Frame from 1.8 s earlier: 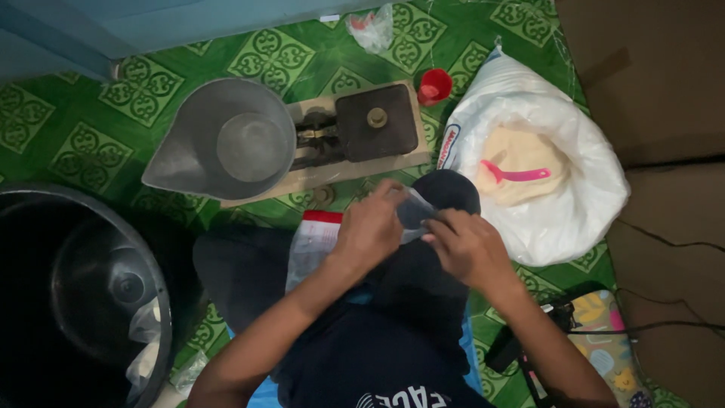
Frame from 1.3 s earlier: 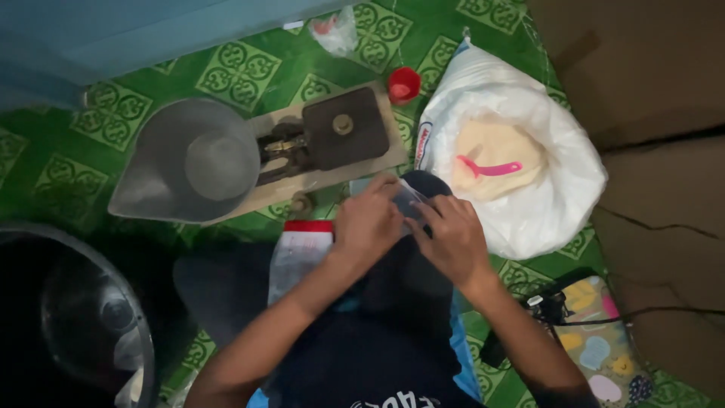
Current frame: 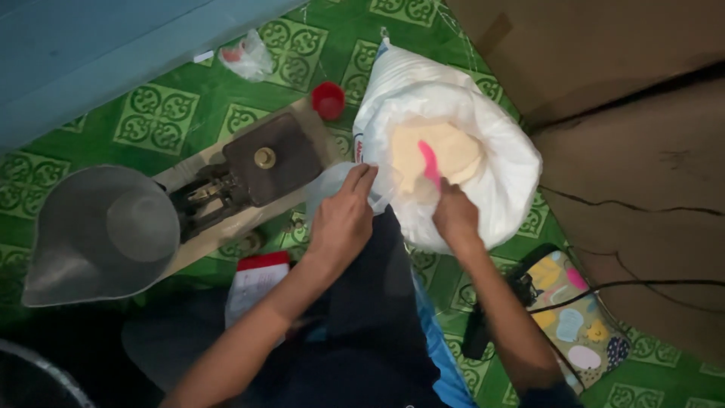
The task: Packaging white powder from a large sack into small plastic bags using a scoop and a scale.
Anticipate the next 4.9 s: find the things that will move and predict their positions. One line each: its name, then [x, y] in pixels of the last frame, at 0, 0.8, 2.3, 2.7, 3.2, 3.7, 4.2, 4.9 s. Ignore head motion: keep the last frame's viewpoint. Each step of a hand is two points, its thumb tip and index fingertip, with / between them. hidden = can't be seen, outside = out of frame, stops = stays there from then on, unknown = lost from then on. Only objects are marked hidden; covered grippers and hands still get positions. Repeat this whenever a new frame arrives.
pink plastic scoop: [432, 168] [464, 175] [426, 170] [443, 172] [471, 169] [443, 167] [473, 174] [434, 170]
small clear plastic bag: [338, 187] [354, 176] stops
left hand: [362, 206]/[376, 171] [400, 182]/[404, 150] [404, 193]/[407, 153] stops
right hand: [447, 210]/[447, 183] [484, 191]/[490, 184] [437, 180]/[440, 171] [455, 177]/[464, 171] [481, 189]/[483, 181] [447, 179]/[451, 171] [492, 194]/[496, 182] [452, 177]/[453, 170]

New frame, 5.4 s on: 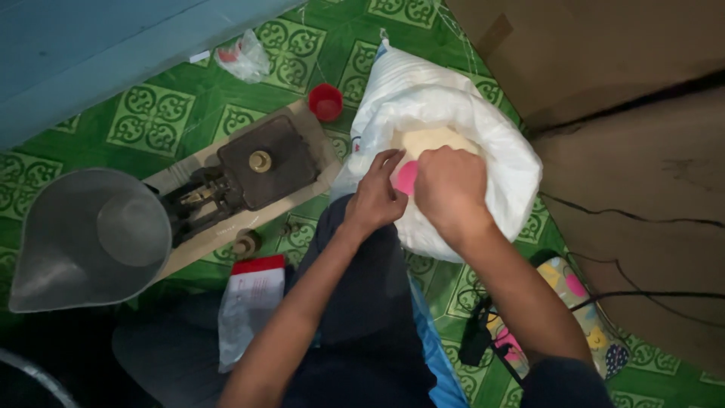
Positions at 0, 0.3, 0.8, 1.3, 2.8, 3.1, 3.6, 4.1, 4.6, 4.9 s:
pink plastic scoop: [410, 177] [464, 173] [432, 202] [396, 234] [396, 234] [396, 234] [431, 183] [443, 189] [465, 184] [487, 187]
small clear plastic bag: [351, 178] [351, 174] [364, 167] [315, 182] outside [139, 288] [318, 200] [362, 182] [375, 179] [366, 173]
left hand: [396, 193]/[402, 154] [394, 192]/[401, 152] [379, 184]/[381, 139] [309, 207]/[304, 150] outside [107, 317]/[104, 252] [304, 221]/[311, 175] [354, 200]/[367, 158] [385, 191]/[397, 153] [399, 190]/[406, 151]
right hand: [424, 178]/[435, 175] [474, 178]/[485, 176] [430, 182]/[435, 182] [369, 168]/[377, 139] outside [169, 272]/[174, 260] [436, 187]/[447, 183] [455, 203]/[461, 199] [487, 204]/[495, 197] [512, 207]/[519, 198]

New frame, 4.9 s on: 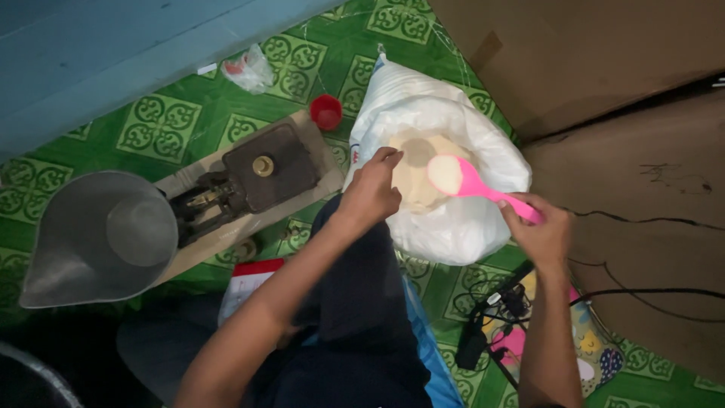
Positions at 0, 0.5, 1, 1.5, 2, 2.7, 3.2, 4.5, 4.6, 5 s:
pink plastic scoop: [478, 188] [461, 192] [443, 186] [421, 181] [480, 176] [412, 193] [372, 226] stops
small clear plastic bag: [365, 173] [367, 178] [362, 178] [359, 179] [372, 175] [266, 180] [34, 292] [85, 259] [101, 255] [111, 253]
left hand: [395, 189]/[402, 154] [398, 193]/[407, 158] [392, 198]/[407, 161] [387, 197]/[403, 160] [372, 191]/[383, 146] [258, 207]/[259, 131] [22, 317]/[1, 245] [87, 280]/[76, 244] [100, 276]/[90, 241] [99, 287]/[70, 246]
right hand: [501, 206]/[507, 198] [490, 204]/[495, 193] [465, 192]/[472, 183] [433, 185]/[450, 181] [500, 180]/[512, 181] [414, 176]/[425, 158] [8, 260]/outside [88, 237]/[94, 226] [107, 230]/[115, 217] [136, 225]/[132, 217]

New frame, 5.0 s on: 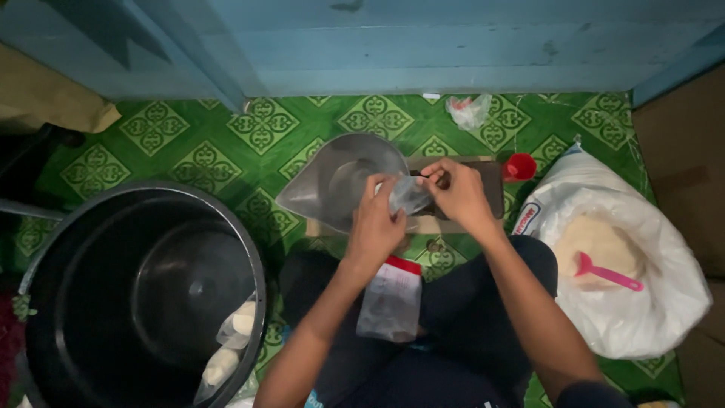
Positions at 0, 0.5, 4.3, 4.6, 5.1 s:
pink plastic scoop: [598, 270] [598, 270] [603, 271] [592, 269] [614, 275]
left hand: [402, 214]/[401, 177] [400, 216]/[394, 173] outside [522, 368]/[557, 388] [511, 364]/[541, 376]
right hand: [424, 183]/[424, 177] [419, 182]/[415, 171] [617, 296]/[615, 289] [611, 295]/[602, 291] [626, 297]/[624, 291]

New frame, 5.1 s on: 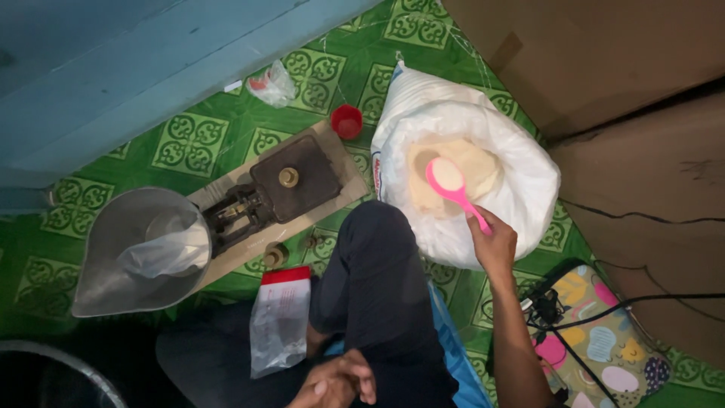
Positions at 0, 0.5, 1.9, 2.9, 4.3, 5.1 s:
pink plastic scoop: [459, 194] [462, 192] [191, 296] [146, 284] [134, 276] [370, 203]
small clear plastic bag: [168, 252] [168, 252] [151, 264] [158, 264] [171, 264] [175, 248]
left hand: [323, 383]/[366, 372] [316, 381]/[354, 367] [140, 286]/[122, 285] [157, 300]/[134, 287] [161, 284]/[105, 260] [153, 354]/[121, 347]
right hand: [470, 214]/[472, 206] [473, 213]/[476, 204] [204, 312]/[212, 282] [151, 290]/[169, 270] [154, 288]/[154, 269] [386, 224]/[389, 203]

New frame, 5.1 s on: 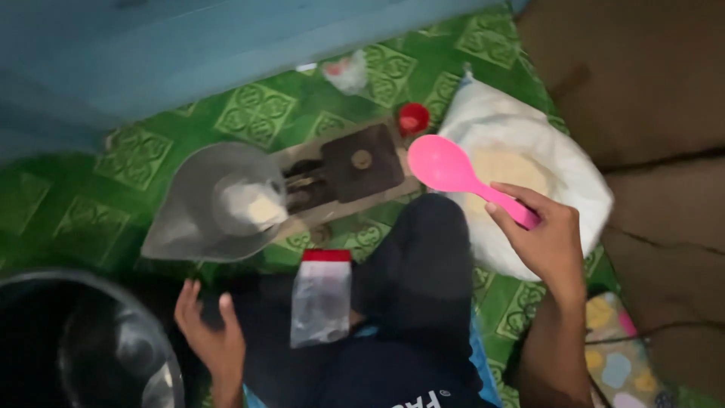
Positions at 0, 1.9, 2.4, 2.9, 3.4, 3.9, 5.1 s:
pink plastic scoop: [473, 184] [509, 199] [531, 202] [537, 196] [452, 204] [315, 220] [263, 211]
right hand: [489, 205]/[492, 187] [527, 220]/[516, 216] [538, 221]/[541, 212] [550, 218]/[552, 205] [482, 223]/[478, 203] [342, 235]/[344, 214] [285, 217]/[283, 199]

